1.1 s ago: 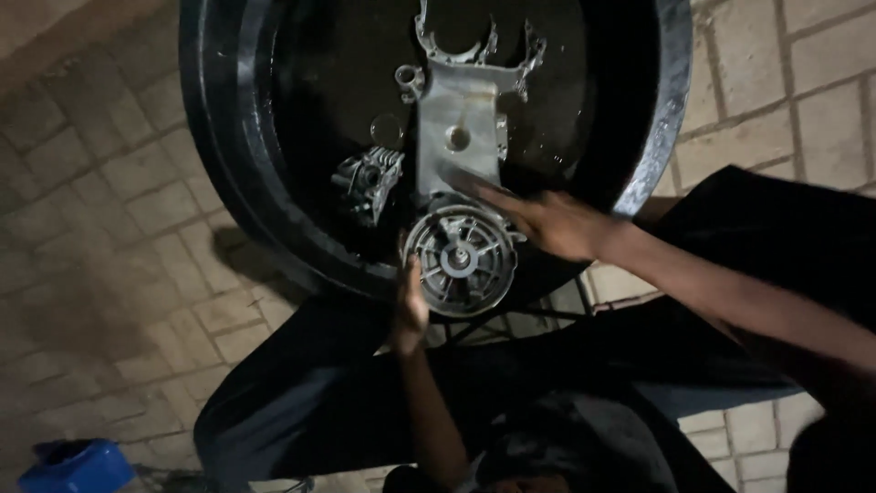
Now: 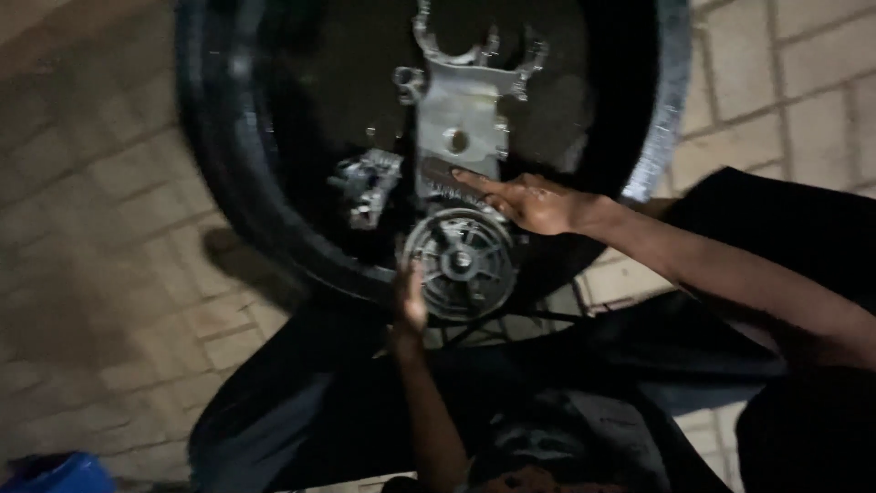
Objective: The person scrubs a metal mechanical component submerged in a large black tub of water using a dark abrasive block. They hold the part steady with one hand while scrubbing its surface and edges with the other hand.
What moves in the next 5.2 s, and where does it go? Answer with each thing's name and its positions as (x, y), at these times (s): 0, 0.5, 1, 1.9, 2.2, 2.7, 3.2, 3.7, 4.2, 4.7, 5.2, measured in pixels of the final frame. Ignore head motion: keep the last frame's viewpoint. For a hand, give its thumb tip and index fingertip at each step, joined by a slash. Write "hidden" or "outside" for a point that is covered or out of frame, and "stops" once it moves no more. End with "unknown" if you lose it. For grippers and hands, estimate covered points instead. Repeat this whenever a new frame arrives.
dark abrasive scrubbing block: (453, 178) (465, 161) (491, 195) (484, 185) (449, 179) (455, 181) (455, 180) (466, 175) (480, 190) (491, 198) (501, 207)
left hand: (418, 262)/(405, 240) (424, 267)/(417, 245) (420, 259)/(409, 239) (419, 270)/(410, 249) (420, 258)/(410, 241) (422, 278)/(419, 256) (418, 264)/(406, 240) (420, 244)/(405, 228) (421, 273)/(413, 251) (425, 264)/(409, 242) (422, 257)/(410, 237)
right hand: (498, 209)/(458, 179) (503, 201)/(472, 168) (522, 226)/(484, 192) (548, 217)/(509, 210) (512, 212)/(462, 189) (498, 209)/(456, 189) (503, 204)/(471, 185) (529, 208)/(489, 178) (544, 223)/(495, 195) (498, 223)/(452, 197) (547, 240)/(498, 218)

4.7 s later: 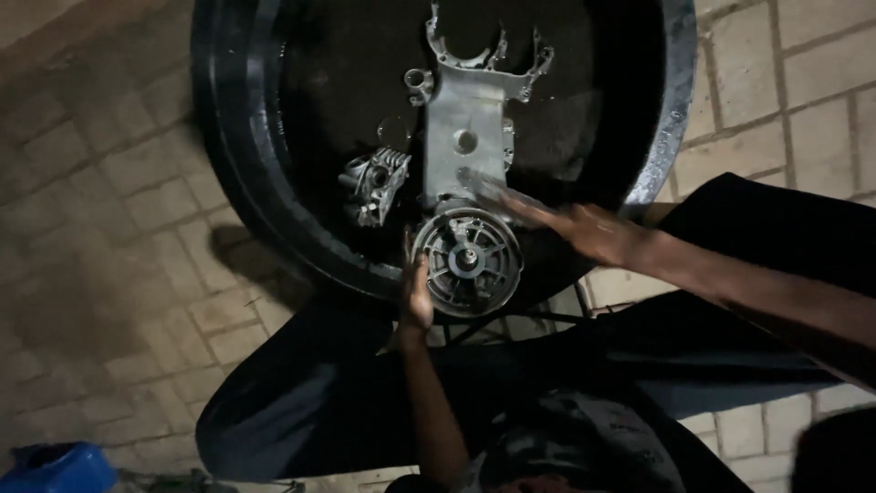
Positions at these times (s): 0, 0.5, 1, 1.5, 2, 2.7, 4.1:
dark abrasive scrubbing block: (490, 190) (500, 200) (487, 197) (497, 193) (478, 190) (446, 177) (453, 175)
left hand: (423, 257)/(408, 235) (421, 250)/(409, 230) (414, 240)/(410, 225) (425, 252)/(420, 228) (428, 261)/(416, 241) (421, 250)/(407, 227) (417, 245)/(387, 227)
right hand: (496, 216)/(452, 190) (545, 233)/(497, 211) (563, 244)/(505, 204) (577, 247)/(521, 203) (542, 229)/(508, 214) (520, 221)/(483, 202) (511, 212)/(461, 176)

